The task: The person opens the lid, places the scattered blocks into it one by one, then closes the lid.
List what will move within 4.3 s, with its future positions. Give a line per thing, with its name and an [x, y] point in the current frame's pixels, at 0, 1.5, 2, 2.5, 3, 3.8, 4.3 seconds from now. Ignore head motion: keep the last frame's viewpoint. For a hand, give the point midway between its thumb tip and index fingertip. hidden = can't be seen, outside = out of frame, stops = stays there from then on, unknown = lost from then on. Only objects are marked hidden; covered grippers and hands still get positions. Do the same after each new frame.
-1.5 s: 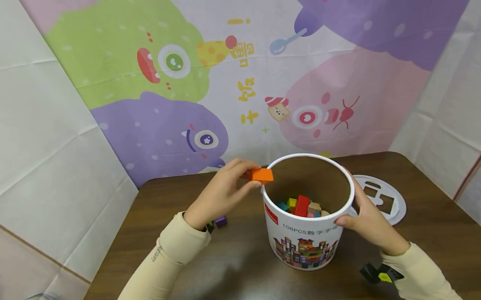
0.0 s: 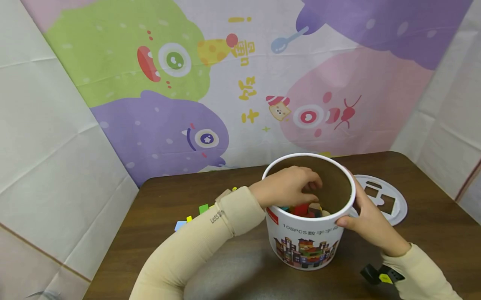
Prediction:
light blue cube: [180, 225] [181, 227] [181, 225] [195, 204] [238, 178] [314, 180] [315, 210]
left hand: [313, 191] [184, 222] [182, 222] [196, 201] [237, 178] [308, 179] [315, 189]

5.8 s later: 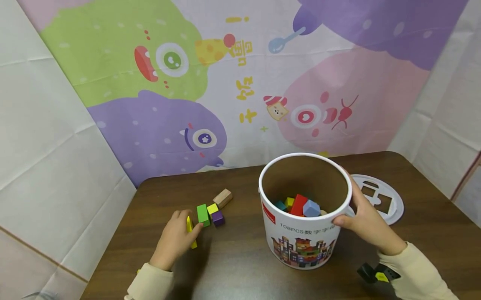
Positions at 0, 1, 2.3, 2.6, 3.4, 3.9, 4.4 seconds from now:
long yellow block: [191, 231] [187, 221] [284, 166] [307, 170] [316, 194] [305, 216] [305, 216]
left hand: [197, 214] [184, 227] [274, 169] [297, 172] [304, 191] [307, 187] [283, 167]

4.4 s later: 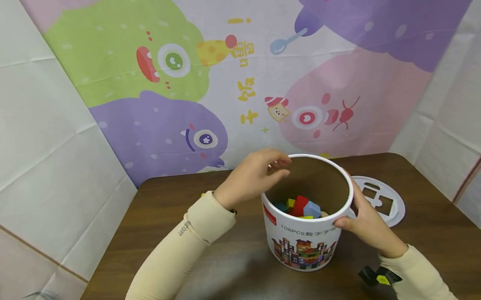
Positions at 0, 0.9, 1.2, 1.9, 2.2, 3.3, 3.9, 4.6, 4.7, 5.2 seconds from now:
green rectangular block: [203, 212] [203, 212] [203, 215] [203, 211] [197, 203] [260, 169] [315, 186] [322, 195] [322, 213] [322, 213]
left hand: [284, 168] [202, 201] [204, 210] [203, 210] [196, 199] [259, 165] [311, 180] [316, 193] [316, 192] [312, 177]

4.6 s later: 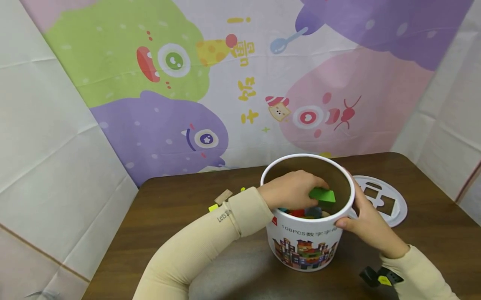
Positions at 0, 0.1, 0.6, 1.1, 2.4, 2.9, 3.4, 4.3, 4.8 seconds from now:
green rectangular block: [322, 195] [323, 215] stops
purple cube: [219, 219] [219, 219] [219, 219] [219, 219] [219, 218] [222, 206] [240, 176] [310, 178] [319, 188]
left hand: [317, 193] [317, 192] [313, 177] [245, 170] [221, 214] [225, 202] [242, 173] [309, 176] [319, 187]

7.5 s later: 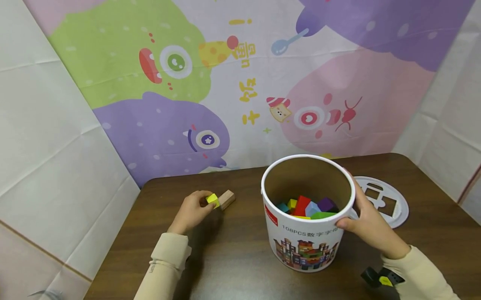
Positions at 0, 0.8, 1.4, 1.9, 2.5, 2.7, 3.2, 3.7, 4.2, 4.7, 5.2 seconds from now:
yellow cube: [213, 201] [255, 173] [303, 177] [309, 194] hidden hidden hidden hidden hidden hidden hidden
natural wood block: [225, 199] [225, 199] [225, 199] [225, 199] [225, 199] [225, 199] [225, 199] [225, 199] [227, 196] [222, 195] [232, 175]
left hand: [214, 198] [256, 173] [300, 176] [305, 193] [309, 192] [308, 178] [247, 161] [225, 182] [228, 191] [222, 191] [235, 171]

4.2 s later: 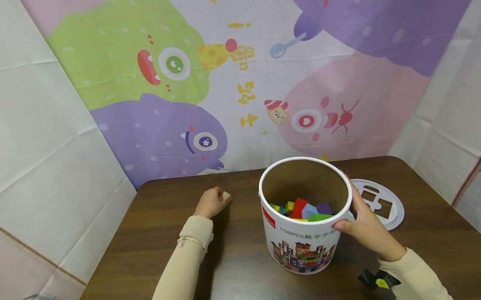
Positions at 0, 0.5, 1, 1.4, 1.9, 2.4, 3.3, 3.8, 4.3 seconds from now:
natural wood block: [225, 197] [220, 197] [231, 176] [253, 167] [305, 180] [314, 196] hidden hidden hidden
left hand: [225, 193] [219, 193] [233, 173] [256, 165] [303, 178] [310, 195] [310, 178] [269, 173] [262, 183]

